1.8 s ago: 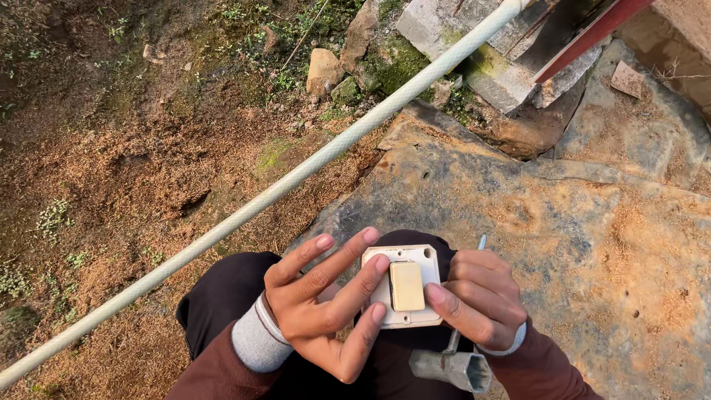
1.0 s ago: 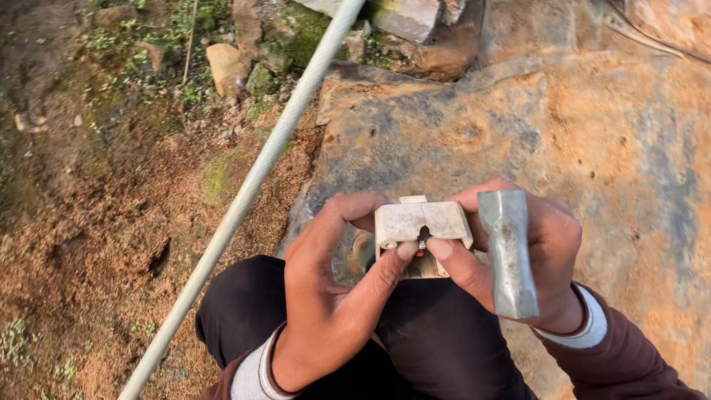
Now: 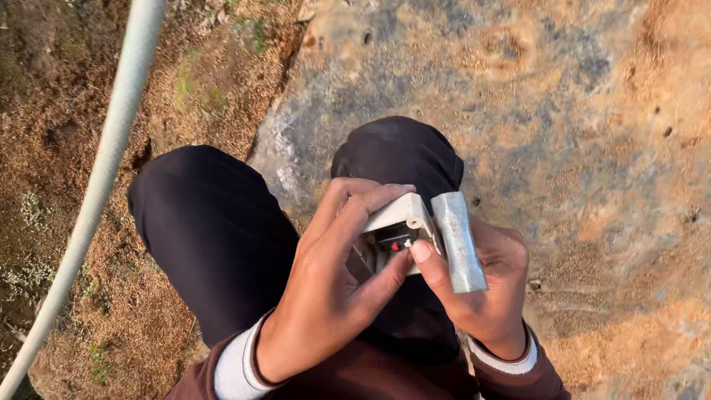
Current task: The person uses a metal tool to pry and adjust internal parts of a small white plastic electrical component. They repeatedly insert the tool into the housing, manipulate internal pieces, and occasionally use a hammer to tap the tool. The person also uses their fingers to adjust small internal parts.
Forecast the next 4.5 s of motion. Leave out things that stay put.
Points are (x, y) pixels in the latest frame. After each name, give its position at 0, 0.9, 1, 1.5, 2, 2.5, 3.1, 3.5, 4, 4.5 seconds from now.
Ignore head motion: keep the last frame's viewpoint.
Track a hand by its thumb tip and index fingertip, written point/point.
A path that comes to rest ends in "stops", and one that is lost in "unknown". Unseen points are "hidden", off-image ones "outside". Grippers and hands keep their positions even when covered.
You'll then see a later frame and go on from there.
white plastic switch housing: (398, 231) (420, 223) (419, 223) (384, 209) (383, 211) (386, 210) (394, 220) (396, 221) (399, 224) (403, 223)
metal T-shaped screwdriver with socket handle: (458, 242) (471, 231) (492, 226) (589, 332) (489, 331) (483, 320) (476, 327) (479, 328) (483, 333) (474, 339)
left hand: (404, 258)/(404, 184) (439, 248)/(441, 185) (437, 242)/(434, 181) (400, 226)/(396, 166) (402, 227)/(398, 170) (402, 224)/(394, 171) (410, 236)/(403, 184) (410, 236)/(397, 185) (409, 240)/(398, 184) (412, 242)/(402, 181)
right hand: (422, 245)/(425, 236) (442, 248)/(439, 228) (474, 251)/(463, 227) (609, 352)/(583, 316) (467, 306)/(479, 293) (476, 324)/(479, 299) (468, 317)/(474, 299) (474, 325)/(479, 304) (479, 331)/(485, 308) (473, 343)/(479, 323)

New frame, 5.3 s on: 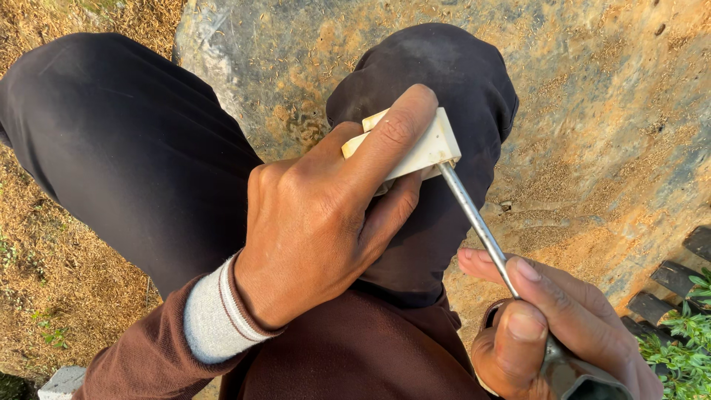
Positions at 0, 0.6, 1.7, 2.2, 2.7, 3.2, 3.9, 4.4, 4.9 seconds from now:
white plastic switch housing: (408, 147) (411, 141) hidden hidden (384, 101) hidden hidden (370, 42) (538, 127)
metal T-shaped screwdriver with socket handle: (520, 296) (553, 279) (491, 164) (554, 179) hidden hidden hidden (633, 327) (667, 120)
left hand: (418, 179)/(424, 86) (419, 163)/(420, 66) (371, 162)/(364, 126) (349, 174)/(340, 140) (344, 160)/(329, 118) (303, 109)/(275, 54) (330, 93)/(297, 25) (397, 41)/outside (553, 154)/(532, 66)
right hand: (513, 296)/(530, 261) (535, 255)/(547, 231) (457, 233)/(564, 158) (489, 244)/(612, 168) (439, 256)/(548, 170) (482, 259)/(603, 157) unknown

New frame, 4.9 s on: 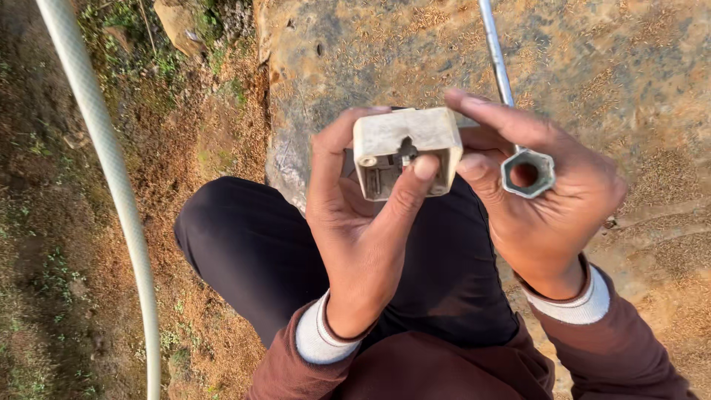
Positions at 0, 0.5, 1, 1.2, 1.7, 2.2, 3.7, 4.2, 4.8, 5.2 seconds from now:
white plastic switch housing: (407, 152) (412, 174) (405, 174) (408, 173) (390, 169) (394, 177) (374, 175) (337, 160) (366, 178) (374, 189)
metal T-shaped screwdriver with socket handle: (511, 111) (487, 113) (470, 103) (466, 98) (615, 263) (568, 251) (633, 194) (552, 126) (517, 230) (509, 224)
left hand: (421, 166)/(375, 123) (411, 200)/(380, 140) (397, 196)/(373, 160) (402, 189)/(383, 150) (384, 184)/(369, 144) (391, 193)/(381, 149) (370, 181)/(365, 149) (329, 176)/(321, 133) (364, 192)/(352, 143) (372, 208)/(358, 154)
right hand: (486, 167)/(491, 132) (466, 133)/(455, 111) (446, 109)/(438, 95) (447, 102)/(445, 75) (607, 267)/(590, 227) (543, 272)/(526, 223) (621, 192)/(600, 154) (548, 127)/(555, 118) (522, 237)/(503, 206) (513, 231)/(480, 199)

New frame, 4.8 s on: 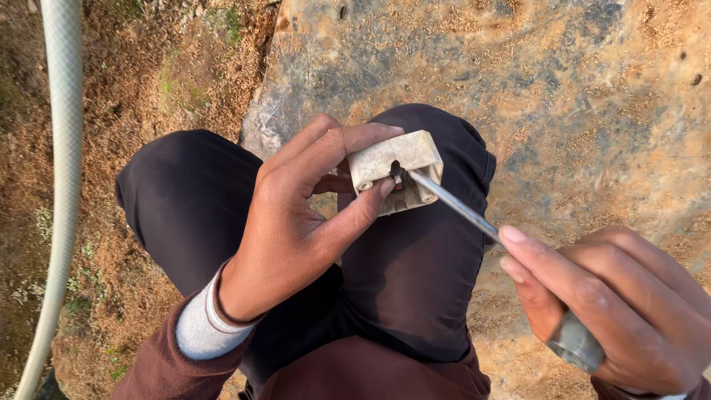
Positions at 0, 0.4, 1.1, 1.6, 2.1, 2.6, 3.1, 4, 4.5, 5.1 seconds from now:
white plastic switch housing: (397, 172) (403, 186) (404, 201) (406, 201) (400, 201) (393, 216) (408, 205) (412, 203) (410, 207) (394, 200)
metal T-shaped screwdriver with socket handle: (522, 261) (521, 255) (576, 260) (582, 264) (525, 286) (497, 286) (517, 299) (537, 298) (551, 286) (483, 294)
left hand: (388, 185)/(395, 130) (393, 206)/(400, 144) (388, 218)/(405, 163) (388, 218)/(406, 167) (381, 223)/(397, 163) (383, 226)/(404, 176) (391, 214)/(418, 166) (394, 217)/(412, 173) (390, 219)/(414, 176) (380, 212)/(402, 165)
right hand: (521, 268)/(519, 236) (518, 262)/(504, 224) (571, 308)/(534, 241) (586, 316)/(550, 250) (527, 345)/(494, 264) (515, 318)/(478, 276) (515, 340)/(496, 289) (531, 328)/(501, 279) (551, 328)/(518, 283) (472, 305)/(442, 271)

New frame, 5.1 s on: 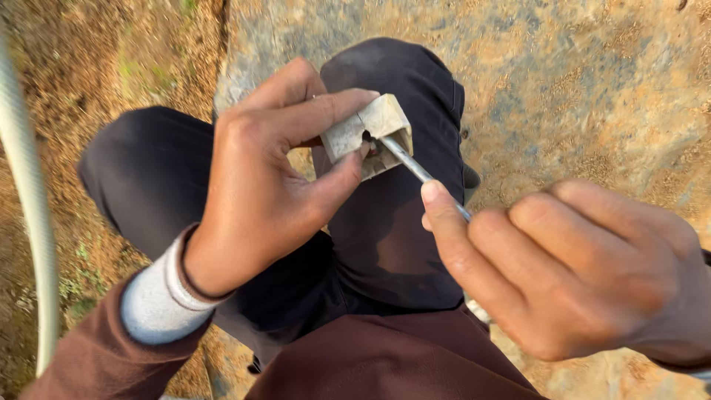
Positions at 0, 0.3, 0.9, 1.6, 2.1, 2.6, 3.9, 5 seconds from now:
white plastic switch housing: (368, 137) (366, 132) (384, 140) (418, 104) (387, 113) (396, 108) hidden hidden
metal T-shaped screwdriver with socket handle: (467, 217) (564, 125) (457, 98) (570, 18) outside outside hidden hidden
left hand: (356, 153)/(372, 94) (349, 146)/(364, 83) (368, 154)/(393, 98) (402, 131)/(398, 11) (361, 137)/(359, 19) (375, 162)/(353, 18) unknown
right hand: (456, 230)/(422, 199) (518, 141)/(529, 97) (406, 153)/(425, 112) (438, 123)/(486, 92) (409, 114)/(470, 104) (422, 124)/(443, 102) (482, 104)/(543, 115) (613, 78)/outside

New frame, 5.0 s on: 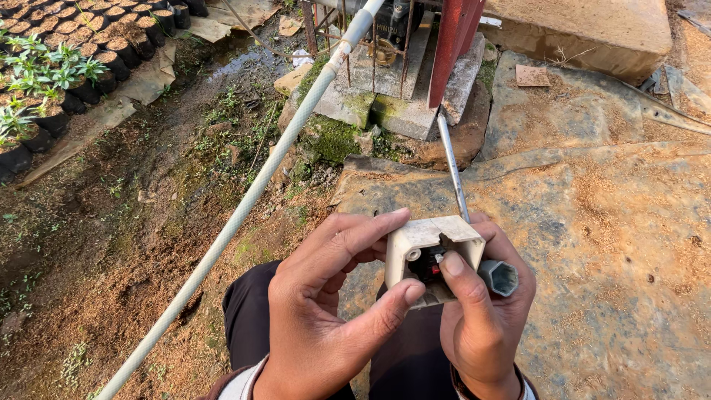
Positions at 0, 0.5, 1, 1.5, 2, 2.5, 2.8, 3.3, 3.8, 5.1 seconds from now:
white plastic switch housing: (433, 259) (430, 250) (428, 258) (413, 253) (412, 267) (322, 269) (227, 288) (346, 276) (376, 253) (376, 261)
metal T-shaped screwdriver with socket handle: (467, 217) (444, 208) (445, 214) (446, 220) (448, 266) (520, 297) (521, 343) stops
small thin twig: hidden hidden hidden hidden hidden hidden (429, 297) (424, 294) (447, 263) hidden
left hand: (421, 291)/(402, 214) (426, 298)/(401, 211) (415, 307)/(397, 208) (419, 305)/(383, 203) (418, 276)/(406, 239) (311, 267)/(318, 249) (224, 265)/(245, 268) (353, 280)/(342, 251) (386, 258)/(366, 228) (376, 274)/(366, 237)
right hand: (455, 260)/(450, 243) (457, 248)/(438, 222) (452, 254)/(438, 218) (427, 258)/(429, 246) (432, 288)/(437, 263) (507, 306)/(517, 291) (502, 363)/(511, 348) (423, 287)/(429, 284) (454, 258)/(453, 250) (401, 269)/(394, 250)

